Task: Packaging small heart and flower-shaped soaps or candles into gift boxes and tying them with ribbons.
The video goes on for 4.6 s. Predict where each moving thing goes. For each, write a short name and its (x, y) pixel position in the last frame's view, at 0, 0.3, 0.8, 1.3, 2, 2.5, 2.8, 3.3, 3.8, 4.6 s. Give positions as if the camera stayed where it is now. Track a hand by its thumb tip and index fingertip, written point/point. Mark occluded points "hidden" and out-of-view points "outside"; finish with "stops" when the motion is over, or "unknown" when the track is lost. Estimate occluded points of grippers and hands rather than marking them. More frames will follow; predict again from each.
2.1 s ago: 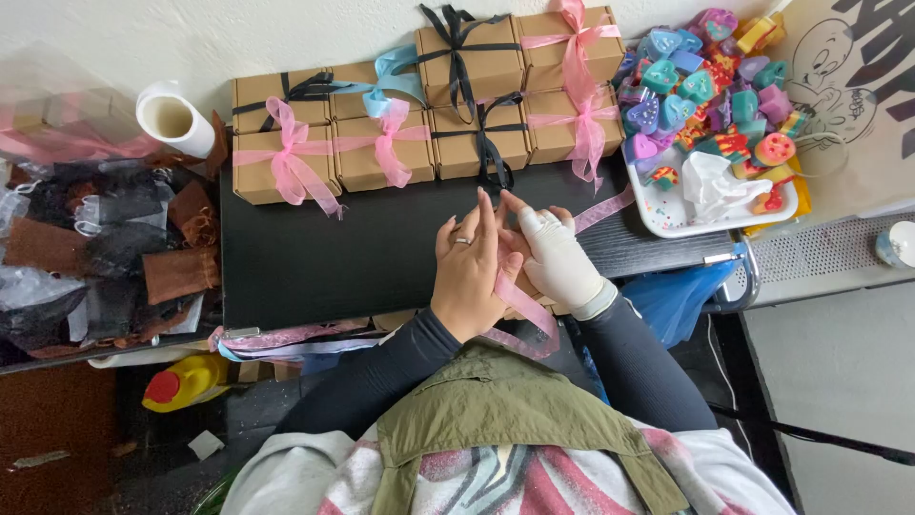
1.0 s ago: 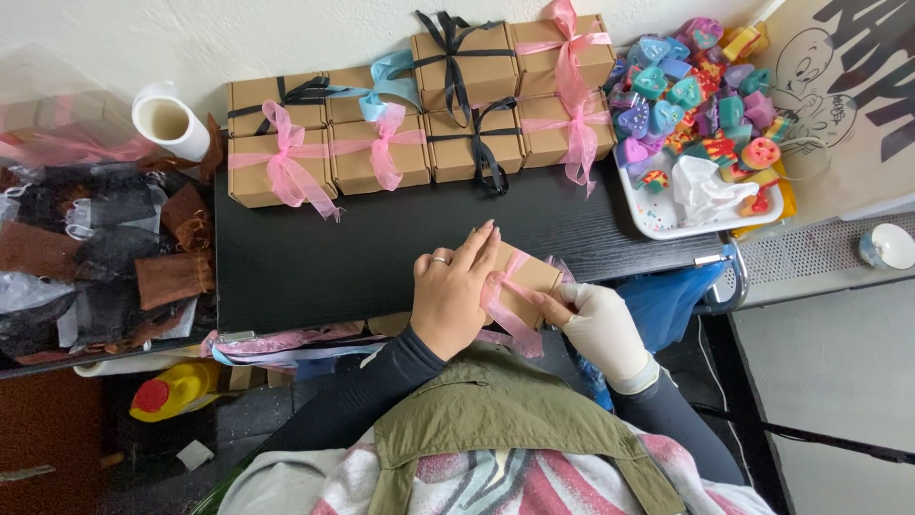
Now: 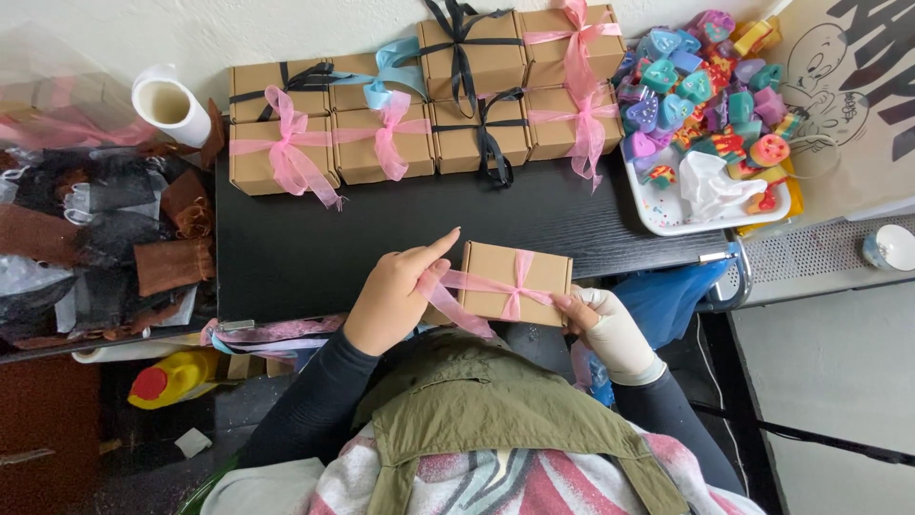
closed cardboard gift box: (515, 285) (522, 287) (554, 219) (514, 254) (481, 265) (476, 257) (477, 252) (474, 250) (471, 255) (484, 255)
sheer pink ribbon: (512, 290) (527, 291) (528, 230) (531, 265) (484, 276) (479, 260) (481, 255) (502, 255) (474, 250) (481, 248)
left hand: (444, 265)/(456, 227) (424, 297)/(444, 293) (500, 321)/(511, 329) (455, 282)/(462, 249) (462, 276)/(437, 225) (463, 262)/(419, 211) (465, 257)/(418, 214) (511, 345)/(512, 293) (360, 172)/(348, 149) (477, 257)/(469, 251)
right hand: (560, 297)/(562, 319) (576, 293)/(585, 323) (572, 264)/(538, 264) (569, 277)/(568, 309) (523, 278)/(542, 294) (520, 243)/(538, 264) (529, 228)/(525, 256) (530, 229)/(522, 254) (527, 229)/(511, 256) (541, 235)/(547, 265)

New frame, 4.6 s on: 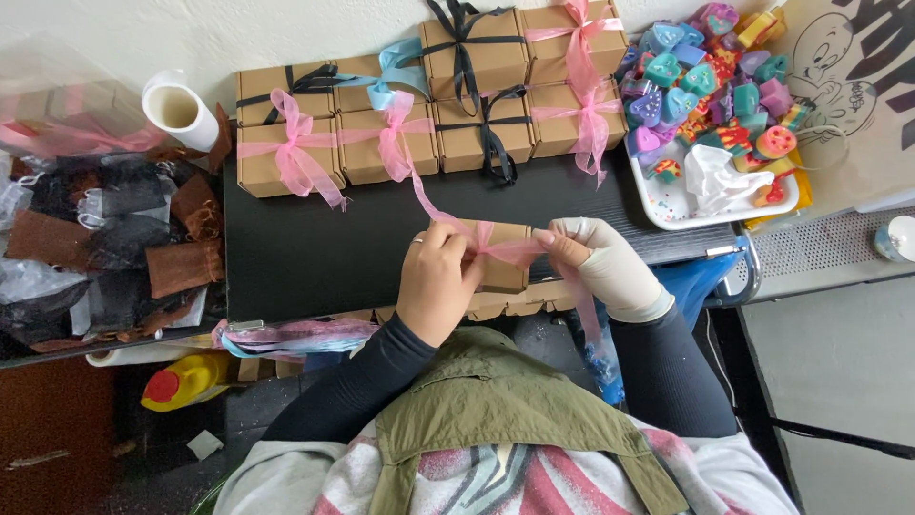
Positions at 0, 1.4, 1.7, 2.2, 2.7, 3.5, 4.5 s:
sheer pink ribbon: (483, 249) (492, 230) (495, 241) (488, 249) (489, 246) (491, 260) (493, 262)
left hand: (479, 258)/(471, 252) (485, 236)/(476, 239) (501, 247)/(478, 243) (482, 273)/(478, 208) (470, 268)/(450, 269) (442, 292)/(442, 292) (488, 260)/(481, 255)
right hand: (542, 235)/(549, 266) (495, 274)/(506, 255) (566, 393)/(583, 371) (511, 292)/(533, 281) (516, 254)/(536, 250) (537, 267)/(506, 253) (535, 267)/(519, 263)

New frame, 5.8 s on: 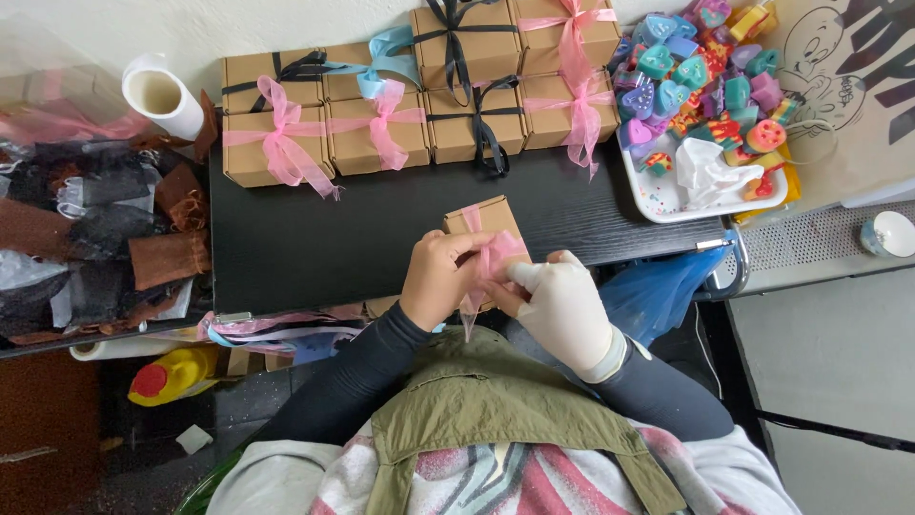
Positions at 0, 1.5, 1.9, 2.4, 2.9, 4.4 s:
closed cardboard gift box: (488, 248) (511, 248) (509, 245) (487, 248) (346, 80) (365, 57)
sheer pink ribbon: (490, 257) (505, 252) (503, 253) (487, 257) (346, 75) (371, 49)
left hand: (477, 260)/(493, 232) (460, 253)/(424, 218) (451, 265)/(422, 248) (503, 313)/(470, 216) (407, 108)/(276, 53) (375, 240)/(360, 220)
right hand: (487, 292)/(497, 289) (541, 241)/(542, 248) (544, 237)/(545, 243) (526, 246)/(524, 230) (521, 254)/(540, 204) (471, 287)/(462, 285)

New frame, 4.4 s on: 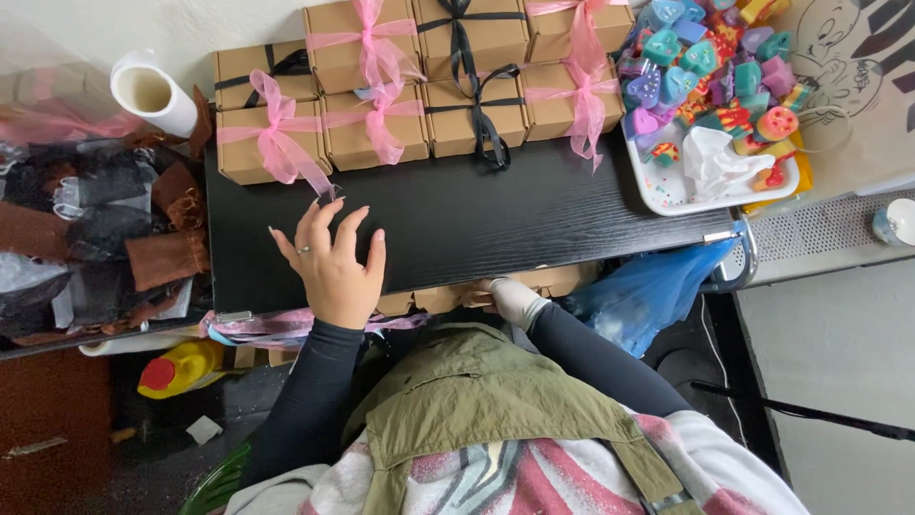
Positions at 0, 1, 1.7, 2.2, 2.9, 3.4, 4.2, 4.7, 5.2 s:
open cardboard box with hinged lid: hidden (501, 300) (583, 308) (536, 273) (467, 185) stops
clump of shredded paper filler: hidden hidden hidden hidden hidden hidden (579, 308) (570, 313) (639, 295)
left hand: (380, 234)/(365, 214) (375, 241)/(360, 221) (494, 361)/(502, 345) (507, 338)/(501, 245) (460, 243)/(415, 197) (573, 350)/(575, 336) (567, 324)/(565, 285) (555, 322)/(553, 298) (550, 324)/(550, 304)
right hand: (475, 282)/(465, 279) (519, 294)/(498, 290) (621, 301)/(589, 285) (647, 292)/(594, 297) (615, 310)/(614, 310) (594, 289)/(579, 293) (576, 313)/(597, 304) (570, 321)/(569, 296) (652, 305)/(668, 273)

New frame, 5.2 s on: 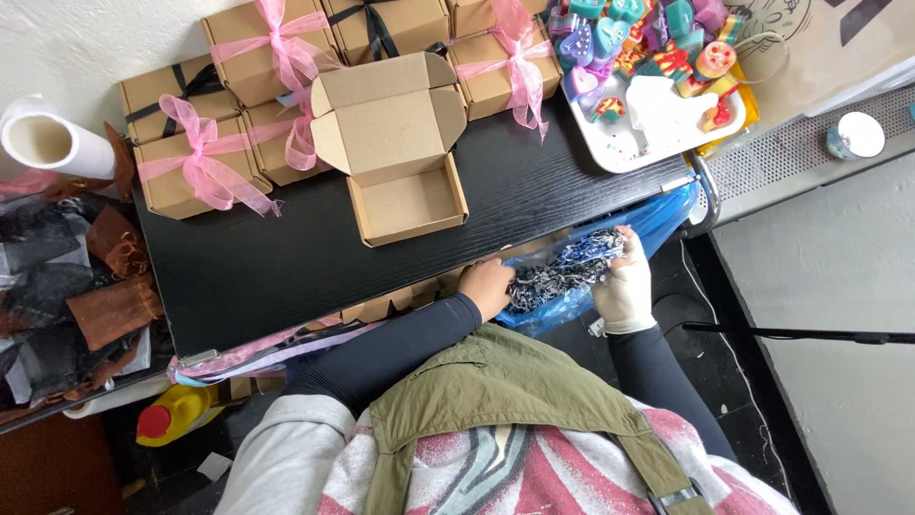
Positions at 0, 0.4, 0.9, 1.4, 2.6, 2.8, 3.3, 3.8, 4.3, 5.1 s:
clump of shredded paper filler: (589, 253) (551, 267) (629, 253) (560, 287) (619, 273) (599, 290) (495, 281) (441, 267) (418, 282) (395, 249)
blue plastic bag: (600, 257) (608, 251) (594, 257) (603, 249) (592, 252) (589, 250) (579, 254) stops
left hand: (513, 298)/(509, 279) (535, 303)/(532, 272) (520, 300)/(523, 286) (524, 301)/(524, 287) (526, 308)/(529, 254) (525, 312)/(540, 280) (478, 238)/(518, 250) (411, 223)/(453, 232) (395, 233)/(423, 179) (341, 237)/(393, 179)
right hand: (603, 260)/(613, 226) (567, 264)/(568, 241) (643, 242)/(643, 222) (573, 292)/(558, 275) (631, 265)/(611, 246) (625, 304)/(586, 258) (503, 287)/(489, 267) (462, 333)/(449, 261) (432, 272)/(410, 257) (384, 334)/(370, 264)

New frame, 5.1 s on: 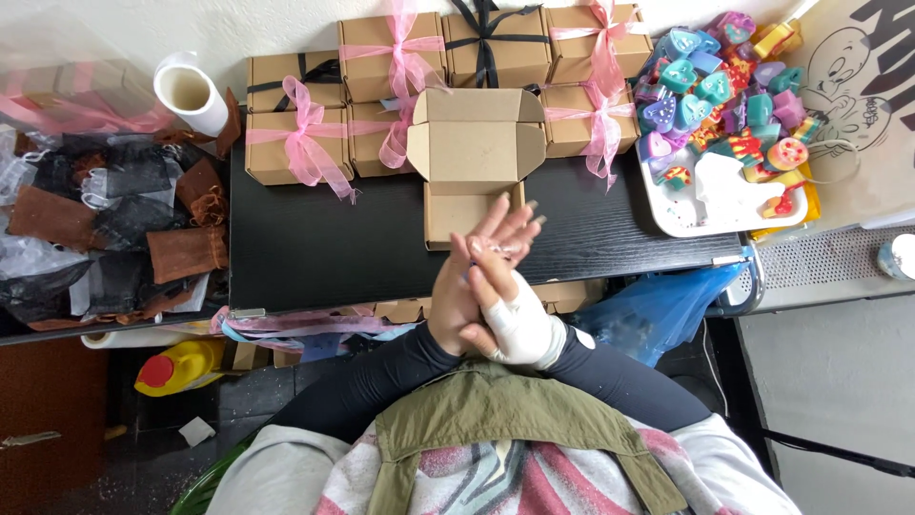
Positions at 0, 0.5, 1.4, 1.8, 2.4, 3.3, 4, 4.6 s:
open cardboard box with hinged lid: (475, 180) (475, 180) (492, 214) (489, 216) (488, 212) stops
clump of shredded paper filler: (487, 260) (478, 237) (489, 238) (494, 249) (484, 243) (489, 241) stops
left hand: (446, 237)/(502, 196) (479, 231)/(482, 223) (497, 308)/(468, 271) (486, 309)/(460, 271) (489, 295)/(470, 265) (481, 276)/(462, 263) (481, 282)/(466, 249) (481, 286)/(464, 268)
right hand: (458, 337)/(466, 269) (510, 261)/(523, 207) (495, 311)/(498, 267) (509, 323)/(509, 257) (492, 309)/(512, 270) (510, 297)/(528, 257) (505, 287)/(514, 253) (522, 280)/(539, 260)

